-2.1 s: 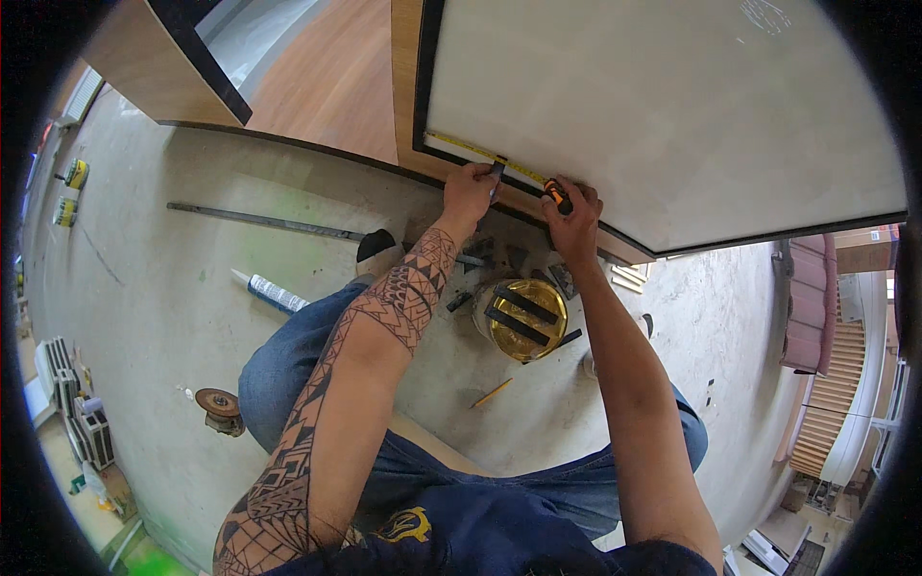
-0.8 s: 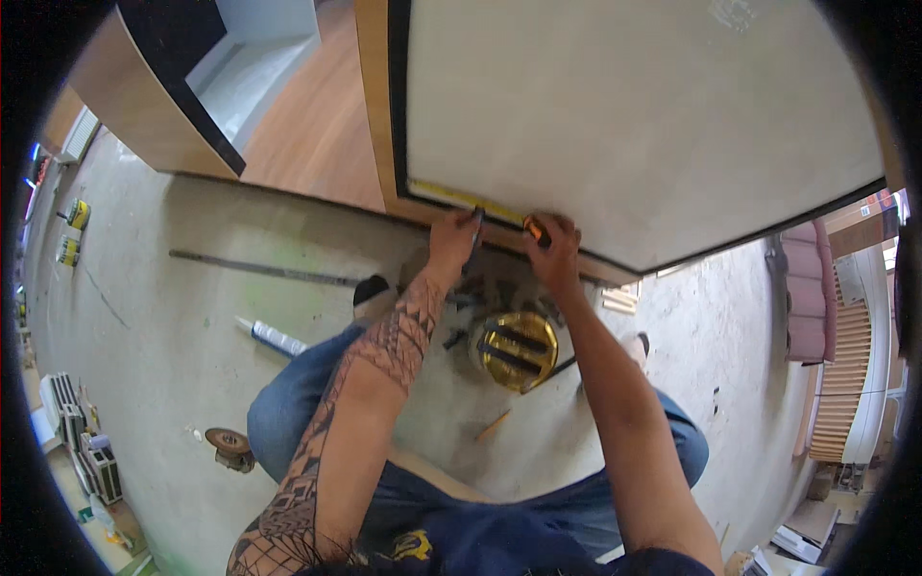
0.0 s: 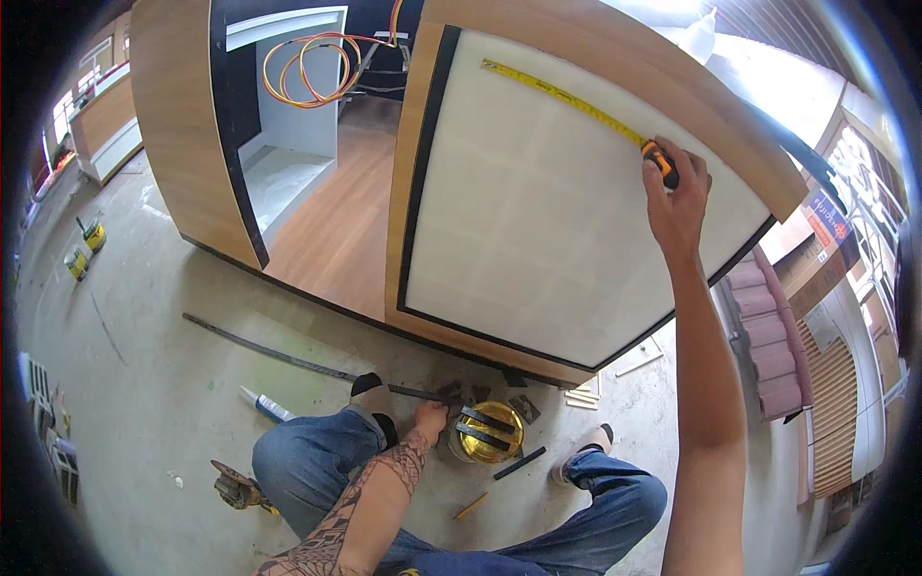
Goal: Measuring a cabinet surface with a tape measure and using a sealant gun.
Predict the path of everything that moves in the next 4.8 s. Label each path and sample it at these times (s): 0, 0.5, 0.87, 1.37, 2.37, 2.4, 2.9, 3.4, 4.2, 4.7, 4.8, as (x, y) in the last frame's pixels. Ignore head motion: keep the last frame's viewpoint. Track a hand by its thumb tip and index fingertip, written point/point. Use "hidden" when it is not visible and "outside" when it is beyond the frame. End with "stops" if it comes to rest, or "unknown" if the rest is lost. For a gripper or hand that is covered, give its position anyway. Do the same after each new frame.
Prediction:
orange and black tape measure: (660, 163) (636, 144) (635, 145) (636, 143) (606, 384) (603, 393) (573, 431) (502, 502) (499, 516) stops
short black trim strip: (444, 386) (431, 418) (436, 418) (437, 419) (418, 448) (417, 449) (409, 450) (407, 439) (519, 359) (521, 406) (546, 390)
left hand: (445, 407)/(443, 404) (430, 418)/(429, 416) (436, 419)/(437, 422) (436, 422)/(435, 422) (421, 434)/(420, 438) (420, 435)/(420, 438) (416, 444)/(415, 444) (411, 440)/(410, 443) (512, 376)/(508, 354) (492, 435)/(495, 399) (394, 400)/(383, 365)
right hand: (647, 168)/(655, 144) (624, 145)/(633, 122) (624, 146)/(633, 122) (624, 146)/(635, 122) (606, 383)/(623, 355) (599, 396)/(615, 371) (565, 425)/(574, 417) (499, 499)/(517, 503) (562, 402)/(558, 401) (538, 401)/(519, 394) (557, 394)/(542, 381)

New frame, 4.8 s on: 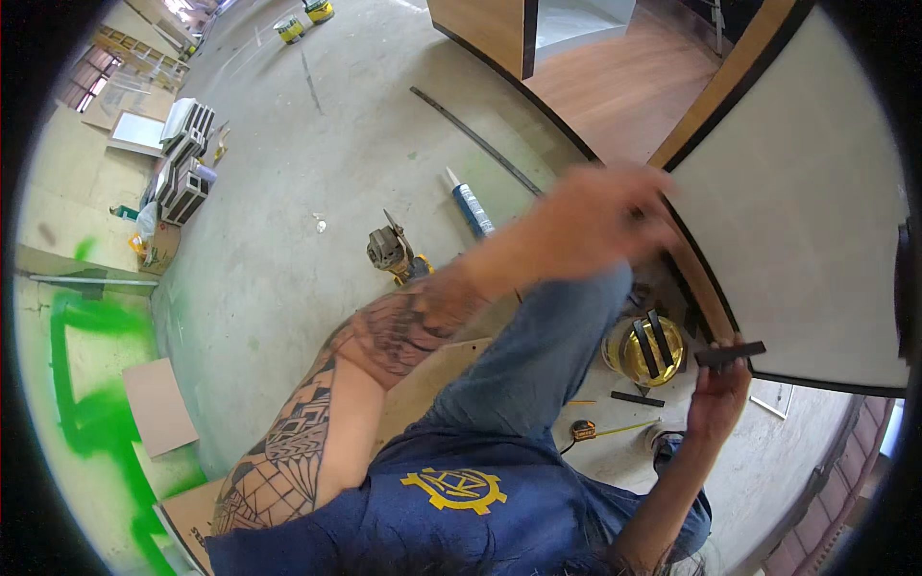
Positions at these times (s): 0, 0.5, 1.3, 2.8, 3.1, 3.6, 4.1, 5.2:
short black trim strip: (730, 353) (694, 397) (716, 414) (715, 433) stops
blue sealant gun with cartridge: (478, 220) (481, 236) (497, 128) (685, 356) (687, 359) (664, 369) (653, 377) (646, 372)
left hand: (648, 250)/(658, 210) (488, 281)/(475, 262) (481, 202)/(481, 173) (611, 425)/(639, 395) (613, 427)/(639, 398) (589, 435)/(620, 403) (578, 434)/(609, 408) (578, 418)/(598, 391)
right hand: (737, 364)/(732, 341) (705, 405)/(697, 389) (722, 417)/(717, 391) (722, 434)/(722, 408) (723, 435)/(722, 411) (726, 441)/(734, 419) stops

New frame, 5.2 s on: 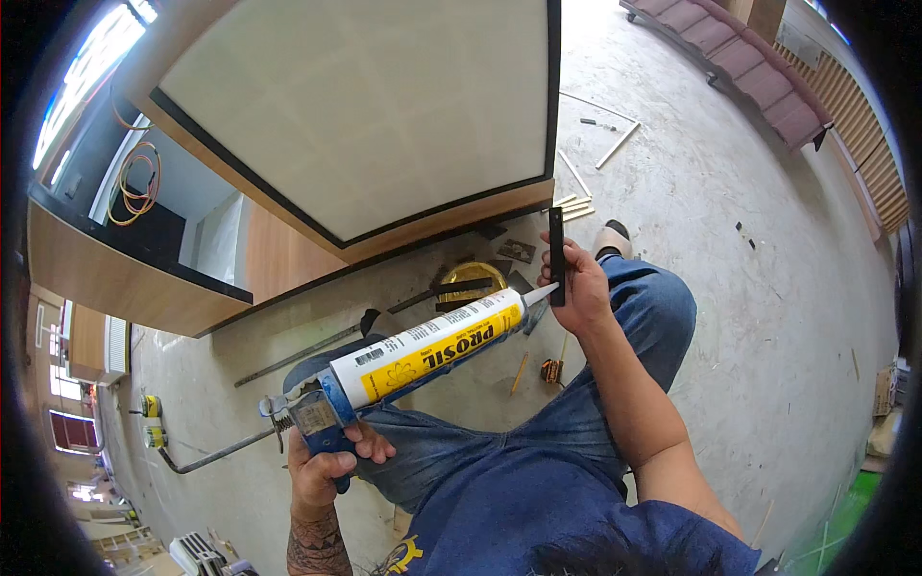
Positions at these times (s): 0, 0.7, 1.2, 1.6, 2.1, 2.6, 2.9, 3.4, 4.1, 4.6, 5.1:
orange and black tape measure: (550, 372) (550, 372) (550, 372) (550, 372) (550, 372) (550, 372) (550, 372) (566, 382) (547, 329) (561, 263) (538, 254)
short black trim strip: (556, 256) (551, 260) (547, 265) (536, 266) (488, 293) (475, 306) stops
blue sealant gun with cartridge: (403, 360) (392, 343) (390, 328) (358, 324) (292, 361) (342, 391) (340, 379) (349, 388) (345, 360) stops
yellow pencil: (519, 373) (519, 373) (519, 373) (519, 373) (519, 373) (519, 373) (519, 373) (519, 373) (519, 373) (518, 375) (443, 308)
left hand: (347, 459)/(352, 430) (339, 453)/(345, 423) (342, 443)/(350, 407) (302, 447)/(316, 405) (298, 438)/(299, 411) (346, 418)/(349, 408) (349, 409)/(350, 397) (371, 410)/(378, 399) (337, 377)/(347, 376) (508, 404)/(496, 405) (529, 396)/(534, 391)
right hand: (563, 247)/(545, 235) (560, 250)/(539, 236) (553, 254)/(531, 242) (545, 258)/(527, 250) (502, 278)/(498, 277) (515, 295)/(518, 298) (551, 322)/(551, 328) (558, 379)/(588, 370) (557, 320)/(554, 325) (577, 289)/(566, 257) (557, 278)/(540, 246)

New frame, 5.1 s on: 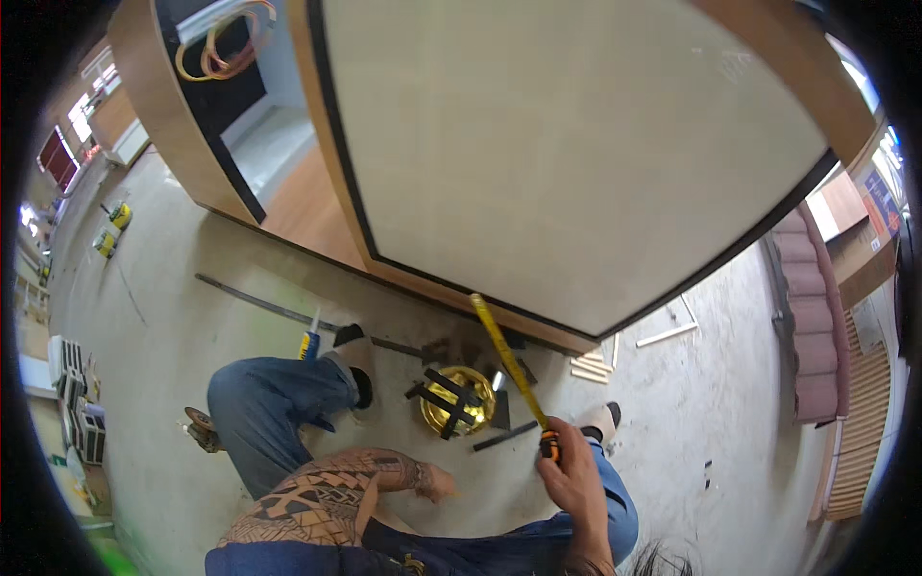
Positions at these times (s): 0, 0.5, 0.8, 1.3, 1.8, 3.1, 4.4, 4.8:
orange and black tape measure: (550, 446) (616, 220) outside outside outside stops
yellow pencil: (428, 398) (403, 237) (341, 107) (366, 71) (403, 2) outside outside outside
left hand: (441, 492)/(447, 489) (398, 268)/(397, 265) (320, 97)/(323, 104) (346, 60)/(352, 61) outside outside stops
right hand: (546, 460)/(553, 422) (647, 266)/(635, 195) (623, 36)/outside (581, 18)/outside stops

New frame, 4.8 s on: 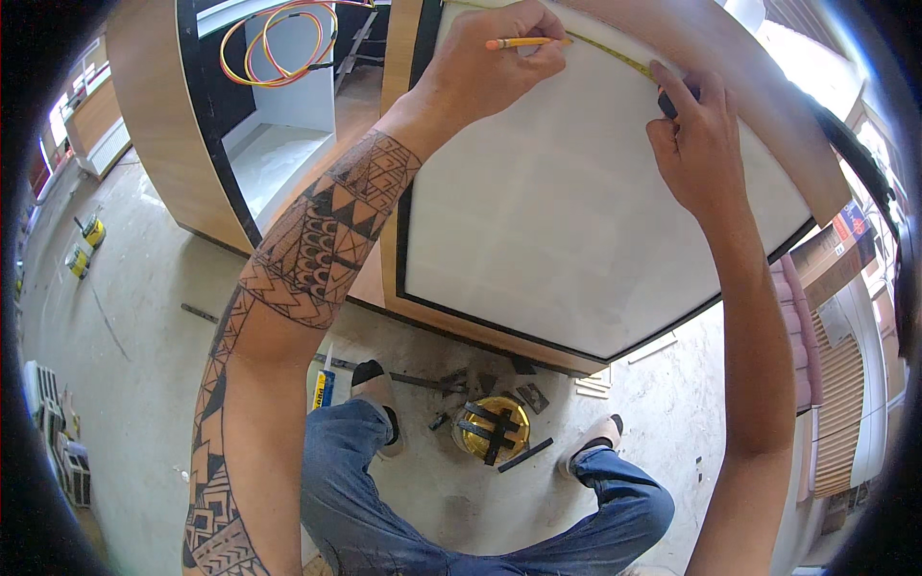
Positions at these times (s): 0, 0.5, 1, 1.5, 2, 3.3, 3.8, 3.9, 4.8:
orange and black tape measure: (670, 101) (660, 149) (629, 166) (628, 165) (629, 163) (630, 166) (604, 239) (595, 239) (596, 220)
yellow pencil: (529, 42) (457, 162) (455, 140) (490, 128) (495, 130) (501, 124) (458, 243) (446, 236) (465, 191)
left hand: (562, 43)/(550, 35) (489, 152)/(485, 146) (484, 130)/(478, 123) (522, 127)/(519, 115) (526, 129)/(524, 114) (531, 128)/(527, 116) (482, 241)/(476, 236) (470, 236)/(466, 232) (496, 181)/(491, 170)
right hand: (668, 118)/(660, 67) (663, 169)/(651, 117) (631, 188)/(617, 137) (629, 184)/(616, 134) (628, 183)/(614, 134) (631, 185)/(617, 137) (608, 256)/(595, 210) (598, 258)/(587, 214) (601, 237)/(586, 192)

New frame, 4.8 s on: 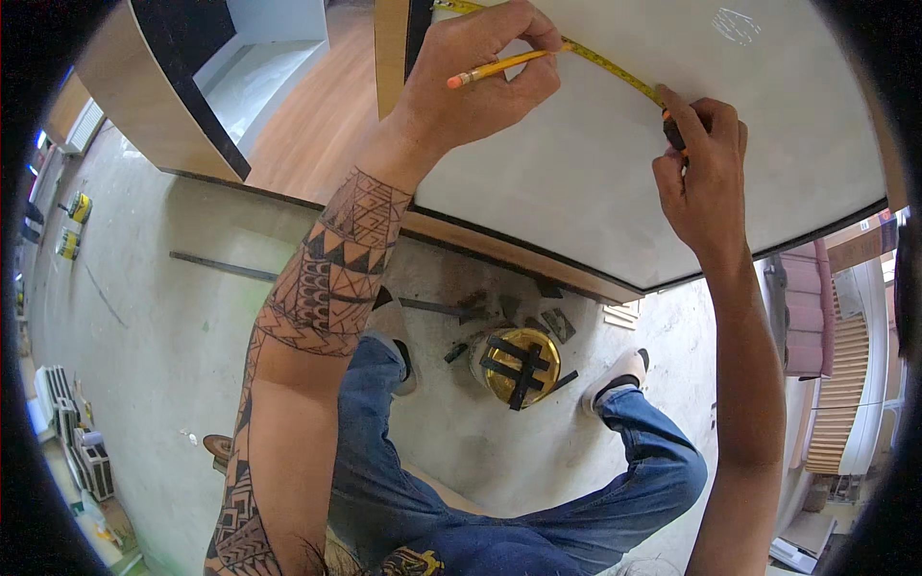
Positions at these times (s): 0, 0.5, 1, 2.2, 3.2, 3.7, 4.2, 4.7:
orange and black tape measure: (674, 128) (690, 104) (689, 103) (690, 106) (636, 175) (636, 165) stops
yellow pencil: (504, 65) (525, 48) (528, 48) (525, 49) (470, 122) (499, 123) (502, 135) (507, 130)
left hand: (550, 55)/(544, 38) (566, 43)/(563, 28) (564, 41)/(567, 28) (566, 45)/(562, 32) (501, 121)/(499, 117) (531, 120)/(532, 108) (532, 129)/(532, 119) (534, 123)/(534, 111)
right hand: (678, 150)/(665, 91) (691, 128)/(676, 69) (690, 129)/(675, 66) (690, 129)/(678, 66) (635, 197)/(627, 143) (636, 184)/(628, 132) stops

